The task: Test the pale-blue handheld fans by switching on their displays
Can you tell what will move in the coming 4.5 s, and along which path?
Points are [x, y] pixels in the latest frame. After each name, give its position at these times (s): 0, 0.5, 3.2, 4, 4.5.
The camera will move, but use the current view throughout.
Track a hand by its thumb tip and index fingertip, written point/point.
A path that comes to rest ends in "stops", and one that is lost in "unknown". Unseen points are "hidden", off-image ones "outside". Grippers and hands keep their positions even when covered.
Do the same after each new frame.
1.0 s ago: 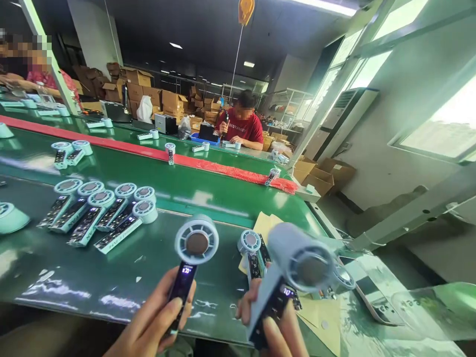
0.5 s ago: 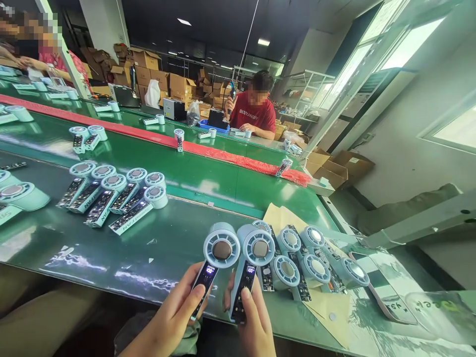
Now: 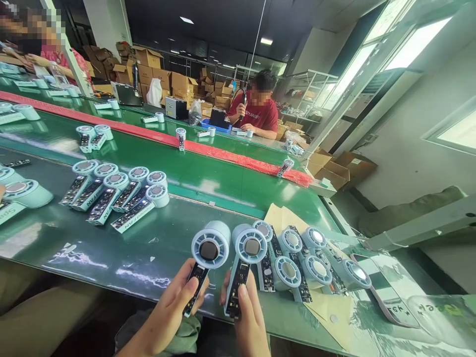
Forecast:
pale-blue handheld fan: [204, 266] [200, 245] [230, 153] stops
pale-blue handheld fan: [244, 268] [237, 241] [229, 204] stops
left hand: [197, 273]/[207, 279] [193, 252]/[207, 256] [222, 205]/[221, 194] [223, 210]/[225, 198] [223, 210]/[223, 195]
right hand: [241, 284]/[234, 267] [230, 255]/[226, 247] [226, 213]/[222, 203] stops

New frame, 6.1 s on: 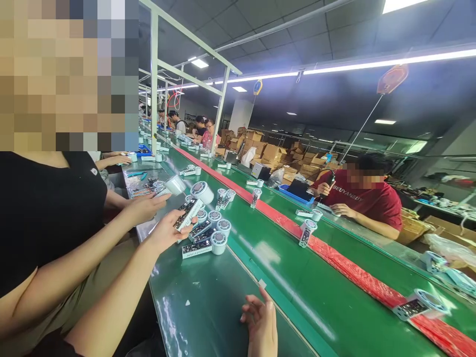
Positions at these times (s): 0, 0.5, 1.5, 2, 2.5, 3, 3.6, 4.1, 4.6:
pale-blue handheld fan: [193, 205] [193, 205] [203, 217] [197, 214] [197, 213] [196, 214] [199, 215] [168, 200] [168, 200]
pale-blue fan with loose circuit board: [221, 198] [221, 198] [221, 198] [221, 198] [221, 198] [221, 198] [221, 198] [221, 198] [249, 202]
pale-blue handheld fan: [228, 197] [228, 197] [228, 197] [228, 197] [228, 197] [228, 197] [228, 197] [228, 197] [257, 202]
left hand: [188, 209]/[195, 214] [189, 213]/[195, 213] [194, 226]/[201, 226] [186, 223]/[193, 221] [188, 223]/[196, 219] [187, 221]/[195, 217] [194, 220]/[202, 216] [189, 213]/[195, 214] [213, 257]/[212, 262]
right hand: [270, 298]/[260, 288] [269, 297]/[260, 289] [209, 255]/[210, 239] [234, 265]/[232, 261] [234, 275]/[230, 275] [234, 273]/[230, 274] [233, 274]/[227, 274] [244, 222]/[252, 221] [249, 217]/[253, 219]

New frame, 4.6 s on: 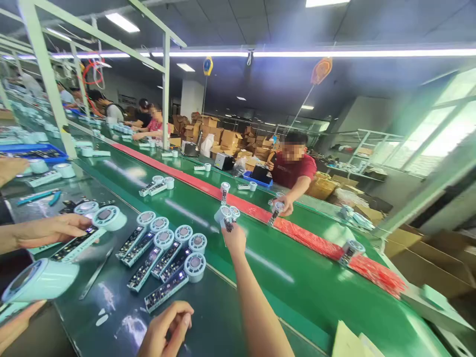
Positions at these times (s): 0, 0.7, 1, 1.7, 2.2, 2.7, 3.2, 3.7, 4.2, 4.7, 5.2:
pale-blue fan with loose circuit board: [225, 218] outside outside outside outside outside outside outside outside outside outside
pale-blue handheld fan: [234, 216] outside outside outside outside outside outside outside outside outside outside
left hand: [192, 312]/[192, 315] outside outside outside outside outside outside outside outside outside outside
right hand: [224, 226]/[229, 226] outside outside outside outside outside outside unknown

